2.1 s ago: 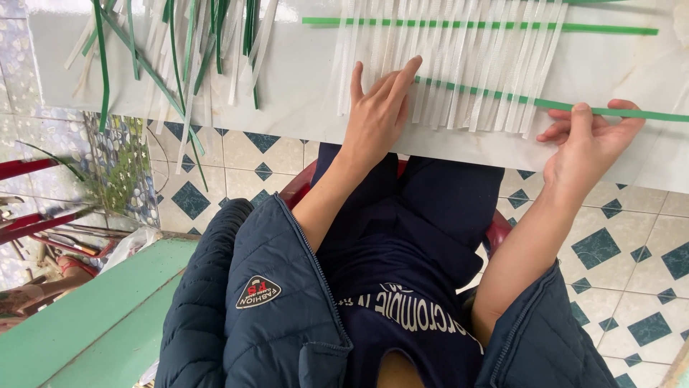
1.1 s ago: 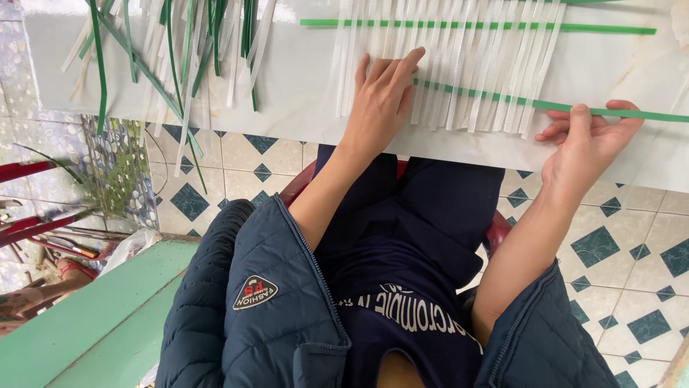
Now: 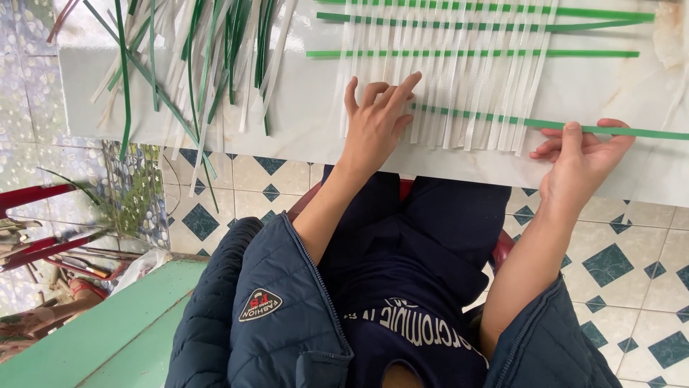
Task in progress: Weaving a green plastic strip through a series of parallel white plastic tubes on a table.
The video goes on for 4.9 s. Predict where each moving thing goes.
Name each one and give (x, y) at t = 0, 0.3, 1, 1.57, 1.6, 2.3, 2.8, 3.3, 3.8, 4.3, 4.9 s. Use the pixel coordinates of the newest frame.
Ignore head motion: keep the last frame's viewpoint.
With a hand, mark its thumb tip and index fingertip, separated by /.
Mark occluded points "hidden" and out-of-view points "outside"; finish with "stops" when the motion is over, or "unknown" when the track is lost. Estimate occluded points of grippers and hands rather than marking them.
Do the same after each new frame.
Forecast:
green plastic strip: (552, 125) (548, 123) (544, 125) (541, 123) (541, 123) (540, 121) (538, 122) (537, 122) (537, 124) (537, 126) (535, 112)
left hand: (403, 115)/(415, 78) (405, 115)/(412, 76) (395, 115)/(403, 76) (393, 115)/(398, 74) (391, 117)/(398, 74) (396, 126)/(402, 79) (395, 136)/(400, 89) (395, 131)/(393, 98) stops
right hand: (575, 123)/(598, 124) (573, 122)/(594, 123) (569, 124)/(591, 123) (567, 122)/(589, 121) (567, 122)/(589, 121) (570, 120)/(591, 124) (569, 122)/(589, 124) (561, 118)/(579, 120) (561, 121)/(589, 121) (558, 123)/(587, 127) (565, 109)/(574, 116)

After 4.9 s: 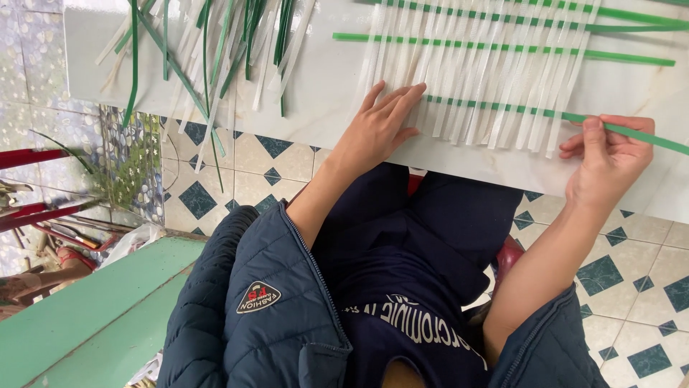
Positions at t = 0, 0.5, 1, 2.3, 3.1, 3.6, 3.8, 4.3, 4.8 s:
left hand: (418, 128)/(422, 88) (417, 127)/(420, 88) (419, 128)/(420, 88) (406, 112)/(425, 75) (408, 108)/(421, 67) (409, 98)/(426, 63) (406, 93)/(428, 64) (390, 105)/(431, 67) (388, 108)/(427, 67)
right hand: (595, 114)/(603, 122) (594, 103)/(604, 106) (587, 121)/(600, 123) (586, 120)/(601, 124) (582, 119)/(597, 123) (581, 118)/(596, 122) (582, 118)/(595, 122) (603, 117)/(604, 117) (595, 119)/(598, 122)

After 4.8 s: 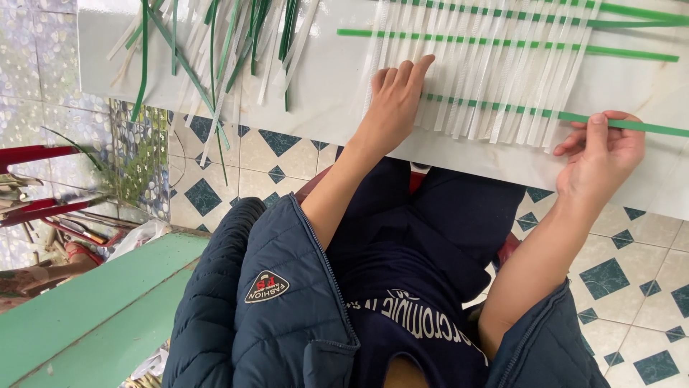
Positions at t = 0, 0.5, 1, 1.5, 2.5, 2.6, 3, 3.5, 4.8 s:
left hand: (391, 102)/(430, 62) (409, 105)/(428, 64) (414, 130)/(432, 73) (395, 112)/(432, 77) (400, 121)/(435, 77) (396, 116)/(434, 73) (398, 118)/(428, 66) (397, 115)/(424, 63) (405, 118)/(426, 70)
right hand: (598, 114)/(601, 117) (604, 115)/(606, 116) (605, 115)/(608, 116) (604, 115)/(607, 116) (604, 115)/(607, 116) (604, 115)/(607, 116) (600, 113)/(610, 116) (603, 116)/(623, 119) (602, 116)/(622, 118)

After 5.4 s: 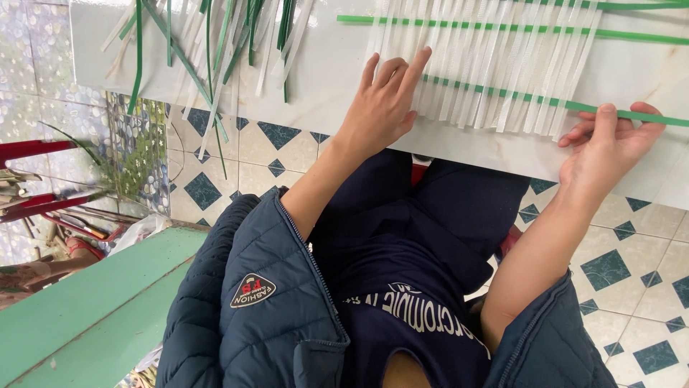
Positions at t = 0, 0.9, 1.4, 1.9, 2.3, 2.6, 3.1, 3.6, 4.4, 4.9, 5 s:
left hand: (409, 109)/(426, 53) (403, 108)/(421, 61) (406, 110)/(421, 58) (414, 106)/(415, 53) (408, 103)/(414, 52) (403, 93)/(413, 46) (411, 79)/(417, 38) (410, 72)/(424, 43) (396, 80)/(422, 44) (403, 88)/(410, 42) (404, 89)/(411, 42)
right hand: (611, 106)/(630, 108) (605, 105)/(623, 107) (603, 104)/(622, 107) (606, 103)/(623, 108) (606, 103)/(623, 107) (605, 103)/(623, 107) (605, 105)/(624, 106) (606, 102)/(624, 106) (619, 96)/(619, 97) stops

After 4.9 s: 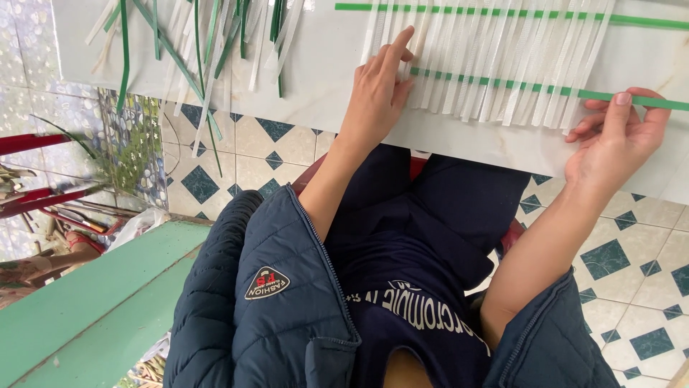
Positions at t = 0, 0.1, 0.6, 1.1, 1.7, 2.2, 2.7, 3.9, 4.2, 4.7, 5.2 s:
left hand: (402, 82)/(409, 33) (404, 82)/(411, 33) (412, 80)/(404, 25) (407, 86)/(399, 16) (401, 109)/(418, 37) (401, 103)/(422, 53) (386, 86)/(424, 69) stops

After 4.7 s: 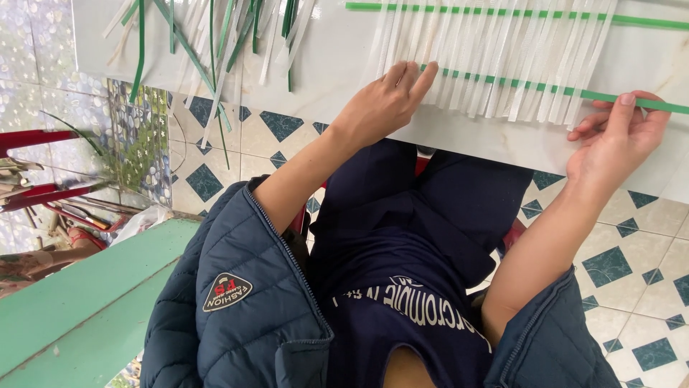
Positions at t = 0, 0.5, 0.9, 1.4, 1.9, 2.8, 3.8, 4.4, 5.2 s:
left hand: (397, 83)/(433, 64) (398, 82)/(429, 66) (405, 88)/(426, 60) (399, 83)/(430, 61) (413, 95)/(416, 56) (412, 99)/(413, 51) (392, 103)/(411, 44) (399, 105)/(400, 45) (397, 90)/(403, 55)
right hand: (631, 93)/(627, 96) (627, 94)/(630, 96) (628, 98)/(636, 98) (628, 98)/(638, 97) (624, 96)/(638, 97) (615, 93)/(636, 99) (611, 91)/(633, 97) (623, 100)/(638, 96) (623, 101)/(639, 98)

